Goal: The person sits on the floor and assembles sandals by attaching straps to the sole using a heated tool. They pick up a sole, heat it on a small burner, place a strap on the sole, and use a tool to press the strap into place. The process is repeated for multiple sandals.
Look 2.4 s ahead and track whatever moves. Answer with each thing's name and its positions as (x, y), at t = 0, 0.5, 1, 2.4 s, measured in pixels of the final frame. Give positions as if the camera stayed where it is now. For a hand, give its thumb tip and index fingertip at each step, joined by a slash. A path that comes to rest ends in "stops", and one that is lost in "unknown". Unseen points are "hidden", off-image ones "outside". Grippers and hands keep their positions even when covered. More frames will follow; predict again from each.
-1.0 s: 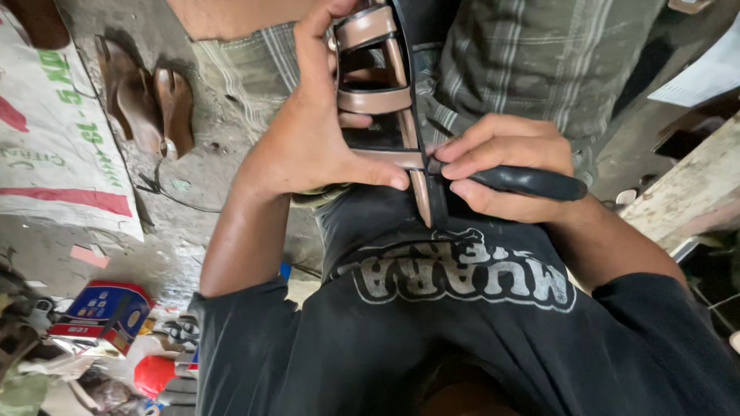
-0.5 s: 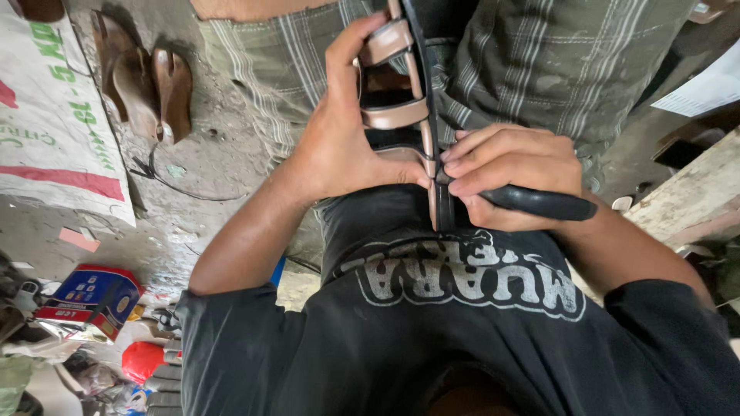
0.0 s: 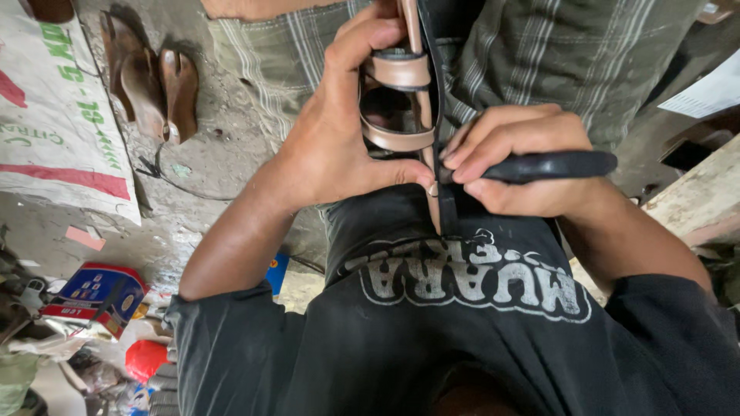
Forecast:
tan strappy sandal with black sole: (410, 129) (400, 110) (401, 111) (424, 106)
black-handled trimming knife: (532, 168) (533, 114) (541, 126) (650, 105)
left hand: (428, 179)/(375, 28) (415, 109)/outside (416, 147)/outside (447, 109)/outside
right hand: (466, 186)/(466, 174) (467, 135)/(469, 118) (466, 141)/(469, 126) (520, 121)/(514, 91)

